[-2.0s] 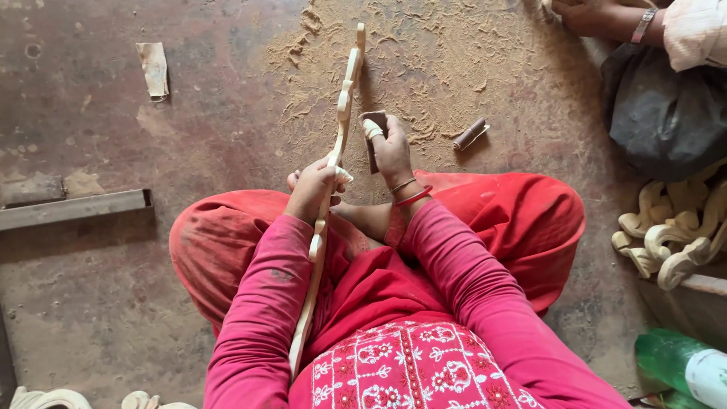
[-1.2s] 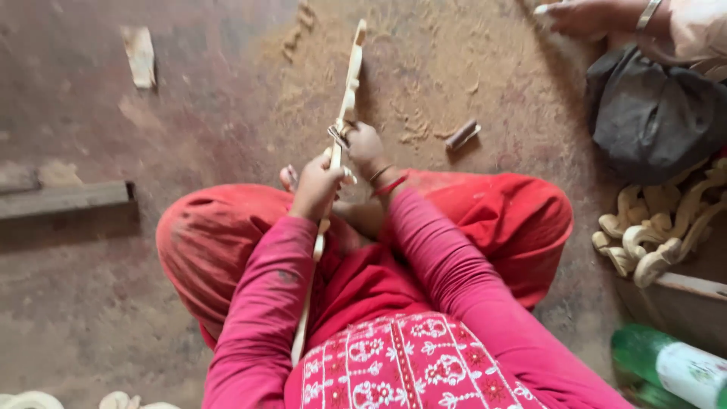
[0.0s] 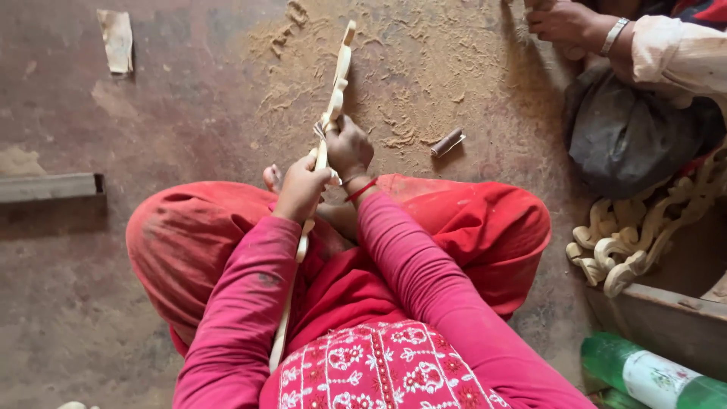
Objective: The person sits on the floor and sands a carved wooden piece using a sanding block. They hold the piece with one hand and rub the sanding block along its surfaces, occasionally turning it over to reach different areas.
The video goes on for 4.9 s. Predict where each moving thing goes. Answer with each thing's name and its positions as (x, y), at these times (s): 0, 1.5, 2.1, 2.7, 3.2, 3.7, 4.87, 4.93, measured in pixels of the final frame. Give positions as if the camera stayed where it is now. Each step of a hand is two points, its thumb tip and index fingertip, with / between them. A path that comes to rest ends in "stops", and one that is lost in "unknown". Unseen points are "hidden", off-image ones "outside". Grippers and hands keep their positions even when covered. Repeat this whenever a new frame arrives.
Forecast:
dark brown sanding block: (326, 128) (332, 84) (331, 88) (333, 102) (343, 54) (342, 113) (368, 125) (353, 127)
right hand: (336, 119)/(340, 117) (320, 89)/(329, 96) (318, 84)/(331, 85) (327, 80)/(336, 76) (333, 67)/(341, 75) (335, 116)/(346, 111) (366, 133)/(369, 134) (364, 139)/(367, 138)

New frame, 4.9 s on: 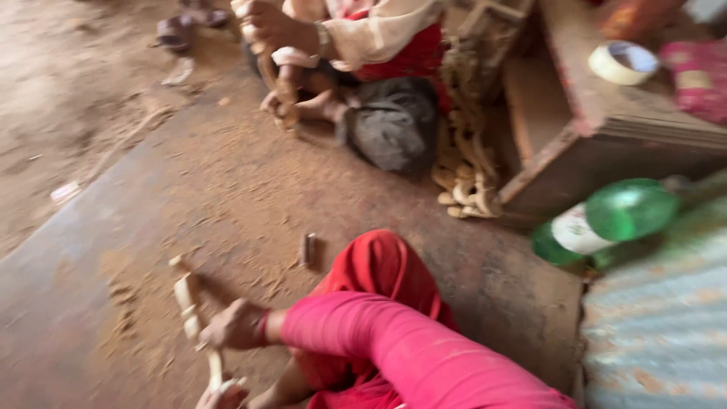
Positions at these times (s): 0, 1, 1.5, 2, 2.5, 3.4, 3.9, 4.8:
long carved wooden strip: hidden (216, 396) (216, 368) (217, 359) (218, 365) (214, 362) (218, 362) (222, 357)
dark brown sanding block: (207, 339) (239, 320) (242, 318) (209, 314) (206, 309) (202, 304) (209, 302) (202, 293)
right hand: (224, 336)/(227, 333) (223, 308)/(222, 308) (221, 299)/(222, 313) (198, 310)/(209, 322) (202, 311)/(214, 310) (200, 300)/(220, 303) (190, 297)/(211, 300) (189, 287)/(209, 293)

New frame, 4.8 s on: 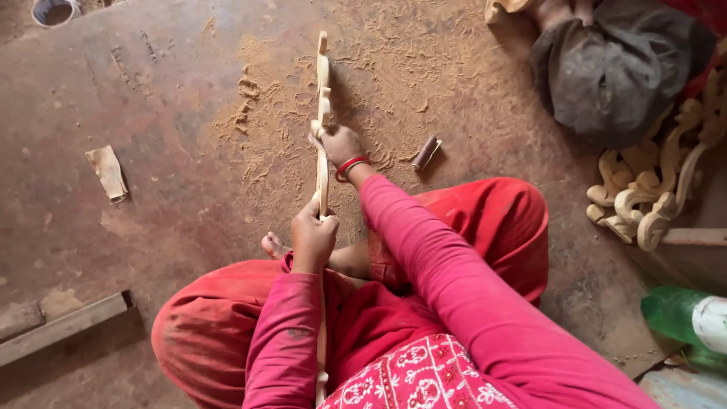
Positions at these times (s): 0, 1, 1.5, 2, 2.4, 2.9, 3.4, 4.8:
long carved wooden strip: (323, 210) (312, 235) (309, 223) (327, 220) (328, 219) (327, 218) (326, 214) (322, 212)
dark brown sanding block: (319, 137) (302, 193) (303, 185) (312, 169) (314, 158) (305, 155) (310, 155) (340, 152)
left hand: (329, 215)/(331, 210) (326, 238)/(323, 234) (318, 238)/(312, 234) (332, 229)/(330, 226) (335, 230)/(328, 231) (332, 230)/(327, 225) (330, 229)/(325, 227) (331, 231)/(323, 233)
right hand: (313, 126)/(324, 141) (294, 215)/(291, 199) (294, 201)/(297, 193) (304, 166)/(317, 170) (306, 164)/(315, 169) (294, 159)/(304, 159) (292, 160)/(300, 161) (340, 126)/(329, 131)

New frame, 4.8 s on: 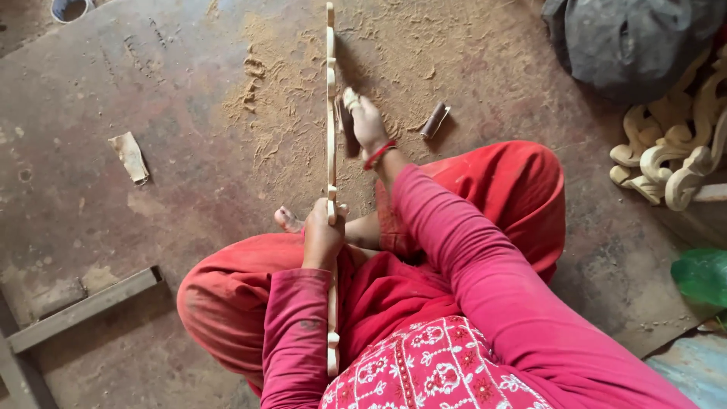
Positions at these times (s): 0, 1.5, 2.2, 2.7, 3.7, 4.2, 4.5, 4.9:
dark brown sanding block: (348, 127) (334, 166) (329, 130) (331, 103) (347, 133) (344, 126) (339, 126) (333, 121)
right hand: (346, 100)/(336, 106) (319, 146)/(336, 153) (323, 129)/(337, 144) (325, 101)/(338, 110) (337, 109)/(334, 123) (328, 104)/(326, 116) (326, 103)/(326, 117) (329, 99)/(333, 108)

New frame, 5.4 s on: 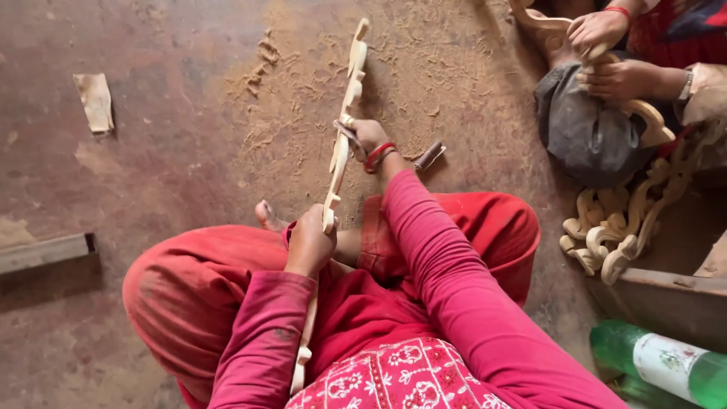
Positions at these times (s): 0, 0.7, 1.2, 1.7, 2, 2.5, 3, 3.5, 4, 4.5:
long carved wooden strip: (332, 199) (327, 195) (329, 199) (327, 193) (327, 174) (382, 95) (346, 85) (272, 234) (270, 238) (309, 208)
dark brown sanding block: (348, 136) (338, 141) (332, 179) (333, 176) (347, 141) outside (444, 2) (292, 221) (278, 234) (337, 189)
left hand: (331, 217)/(331, 208) (333, 215)/(329, 214) (332, 212)/(331, 210) (329, 209)/(329, 210) (326, 187)/(321, 181) (385, 115)/outside (357, 168)/(269, 49) (317, 294)/(308, 269) (276, 333)/(241, 265) (319, 231)/(307, 185)
right hand: (339, 111)/(336, 122) (343, 138)/(347, 144) (319, 164)/(334, 163) (326, 179)/(335, 178) (326, 147)/(346, 134) outside (408, 61)/(401, 24) (289, 230)/(272, 226) (277, 239)/(271, 241) (328, 202)/(320, 177)

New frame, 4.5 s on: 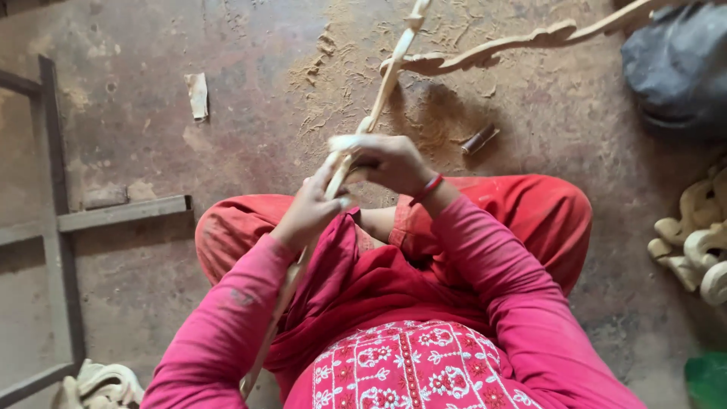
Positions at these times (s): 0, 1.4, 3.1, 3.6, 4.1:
long carved wooden strip: (337, 178) (352, 171) (348, 171) (344, 184) (342, 171)
dark brown sanding block: (361, 161) (349, 145) (338, 138) (364, 123) (344, 119)
left hand: (346, 202)/(342, 159) (364, 189)/(365, 187) (363, 185)/(365, 182) (354, 195)/(351, 181) (355, 192)/(353, 180)
right hand: (351, 172)/(345, 148) (338, 151)/(358, 143) (325, 138)/(343, 137) (344, 112)/(348, 111) (339, 132)/(343, 127)

